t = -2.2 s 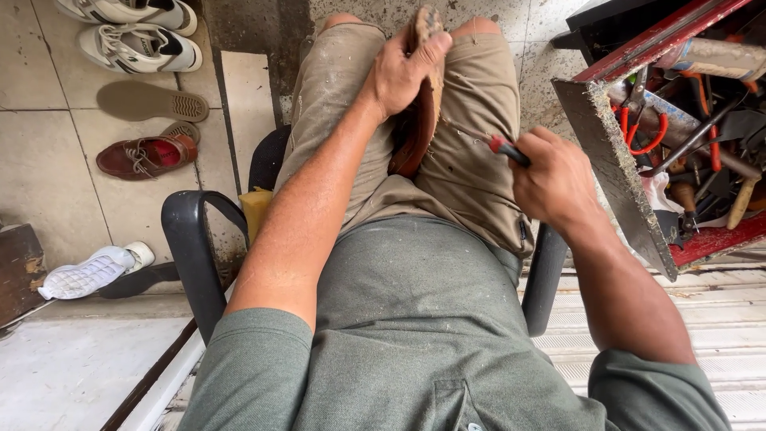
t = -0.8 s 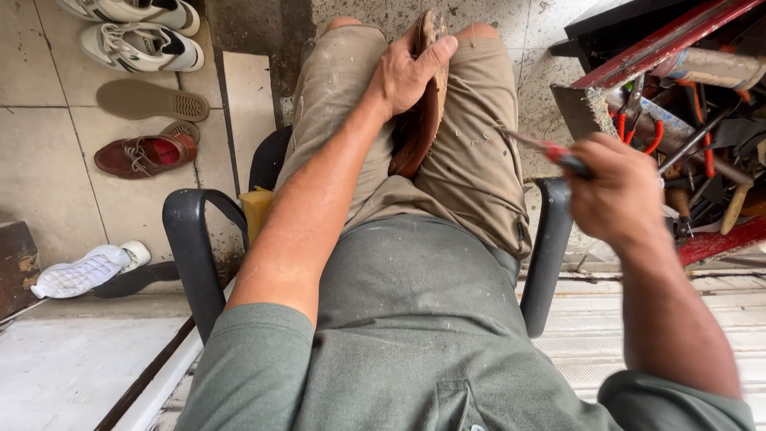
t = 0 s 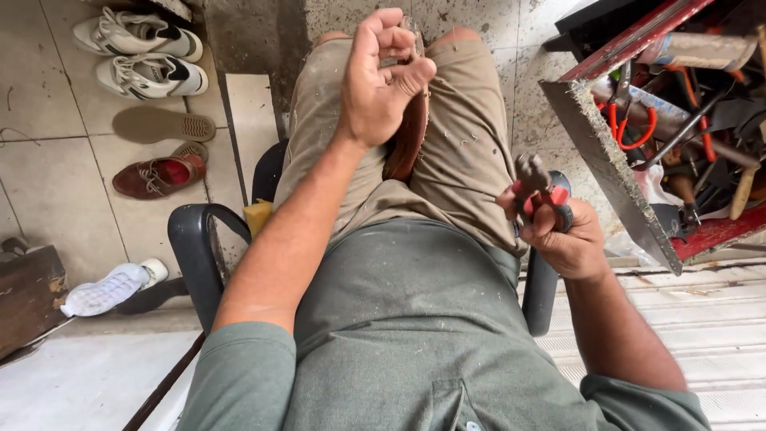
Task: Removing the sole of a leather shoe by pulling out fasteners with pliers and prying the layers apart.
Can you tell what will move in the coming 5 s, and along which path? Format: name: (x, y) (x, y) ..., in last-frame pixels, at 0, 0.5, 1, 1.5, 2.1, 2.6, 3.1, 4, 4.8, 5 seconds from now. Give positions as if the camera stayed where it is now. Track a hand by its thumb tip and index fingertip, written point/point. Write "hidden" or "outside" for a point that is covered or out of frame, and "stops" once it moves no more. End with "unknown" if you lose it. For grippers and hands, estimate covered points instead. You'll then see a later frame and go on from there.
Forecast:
brown leather shoe without outsole: (414, 114) (406, 108) (415, 129) (422, 118) (415, 108) (416, 107) (401, 104) (412, 109) stops
pliers with red and black handles: (537, 195) (597, 155) (489, 184) (477, 174) (484, 99) (483, 99) (603, 138) (476, 129) (500, 145) (480, 140)
left hand: (430, 60)/(397, 14) (432, 76)/(402, 22) (430, 90)/(442, 51) (439, 145)/(430, 47) (444, 142)/(427, 51) (449, 141)/(429, 44) (431, 125)/(423, 57) (439, 158)/(414, 38) stops
right hand: (530, 229)/(543, 225) (551, 214)/(574, 208) (480, 236)/(512, 210) (494, 185)/(502, 182) (524, 126)/(498, 106) (529, 104)/(525, 112) (616, 138)/(606, 151) (519, 161)/(494, 134) (527, 161)/(514, 147) (515, 169)/(498, 154)

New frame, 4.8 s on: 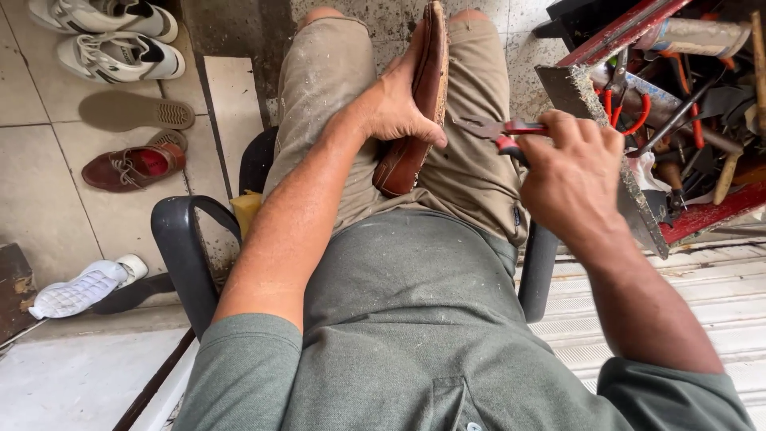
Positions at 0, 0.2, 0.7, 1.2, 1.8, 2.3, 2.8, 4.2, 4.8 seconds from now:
brown leather shoe without outsole: (426, 98) (425, 100) (429, 99) (432, 104) (417, 104) (410, 115) (414, 108) stops
pliers with red and black handles: (504, 135) (484, 131) (490, 135) (498, 150) (480, 138) (533, 200) (492, 122) (471, 133) (476, 146)
left hand: (447, 148)/(417, 19) (446, 148)/(411, 19) (447, 149)/(414, 19) (452, 156)/(424, 24) (462, 90)/outside (421, 70)/(407, 4) (449, 56)/outside (448, 60)/(422, 11) (449, 61)/(423, 11)
right hand: (532, 152)/(517, 137) (520, 161)/(503, 145) (528, 161)/(521, 157) (532, 181)/(531, 172) (513, 162)/(514, 161) (559, 204)/(554, 205) (530, 136)/(500, 125) (508, 155)/(482, 137) (508, 170)/(487, 153)

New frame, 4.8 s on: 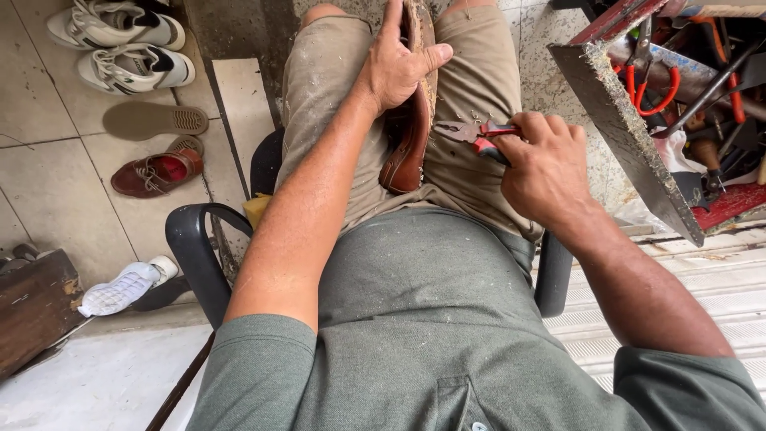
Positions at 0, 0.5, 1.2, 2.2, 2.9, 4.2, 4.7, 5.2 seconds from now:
brown leather shoe without outsole: (416, 103) (415, 104) (423, 81) (411, 124) stops
pliers with red and black handles: (482, 136) (479, 142) (585, 200) (457, 175) (503, 207) (456, 178) (460, 181) (508, 240)
left hand: (448, 49)/outside (446, 53)/(420, 6) (459, 91)/(424, 13) (443, 88)/(413, 54) (430, 80)/(424, 48) (426, 83)/(421, 52) (426, 87)/(425, 65) (421, 80)/(421, 68)
right hand: (517, 161)/(495, 143) (505, 163)/(498, 154) (559, 233)/(569, 240) (483, 194)/(478, 182) (525, 224)/(505, 206) (485, 195)/(466, 181) (482, 203)/(477, 187) (527, 254)/(530, 251)

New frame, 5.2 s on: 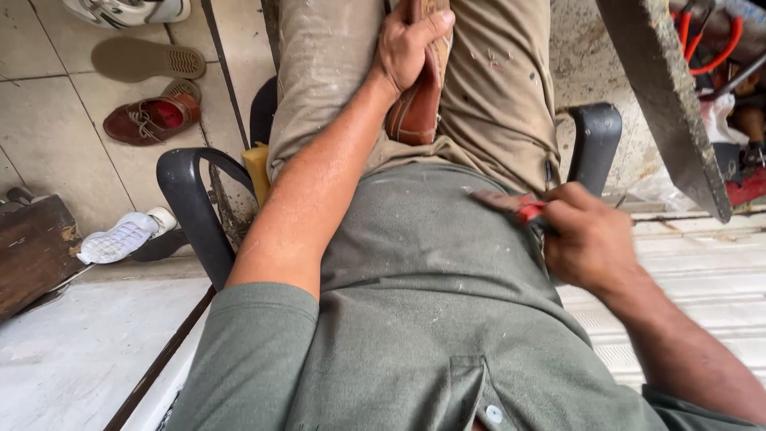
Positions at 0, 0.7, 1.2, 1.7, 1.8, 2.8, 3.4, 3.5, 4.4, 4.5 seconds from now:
brown leather shoe without outsole: (426, 72) (424, 94) (426, 94) (431, 96) (433, 95) (432, 93) (435, 93) (434, 93) outside outside
pliers with red and black handles: (525, 208) (488, 156) (486, 155) (523, 174) (510, 166) (499, 156) (490, 160) (490, 163) (544, 154) (538, 152)
left hand: (446, 21)/(447, 8) (450, 55)/(449, 33) (460, 58)/(446, 20) (457, 57)/(449, 34) (461, 56)/(452, 41) (456, 54)/(448, 24) (459, 55)/(446, 26) (458, 55)/(444, 23) (522, 113)/(539, 16) (534, 134)/(551, 86)
right hand: (544, 224)/(548, 221) (519, 195)/(498, 163) (516, 180)/(507, 165) (547, 191)/(535, 178) (541, 187)/(516, 160) (519, 183)/(510, 163) (514, 182)/(514, 171) (511, 184)/(518, 176) (545, 217)/(536, 180) (534, 213)/(530, 171)

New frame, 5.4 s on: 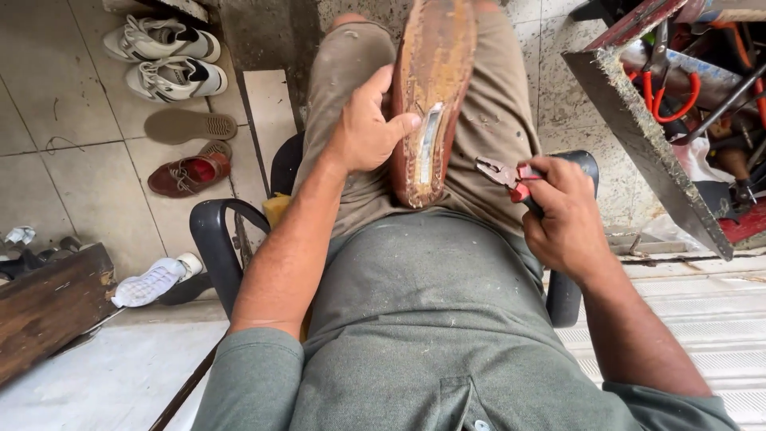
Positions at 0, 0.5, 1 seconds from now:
brown leather shoe without outsole: (431, 96) (416, 89) (415, 93)
pliers with red and black handles: (517, 182) (453, 141) (448, 141)
left hand: (416, 116)/(415, 69) (408, 94)/(379, 108) (413, 99)/(403, 104)
right hand: (537, 210)/(516, 193) (471, 164)/(466, 151) (462, 163)/(466, 155)

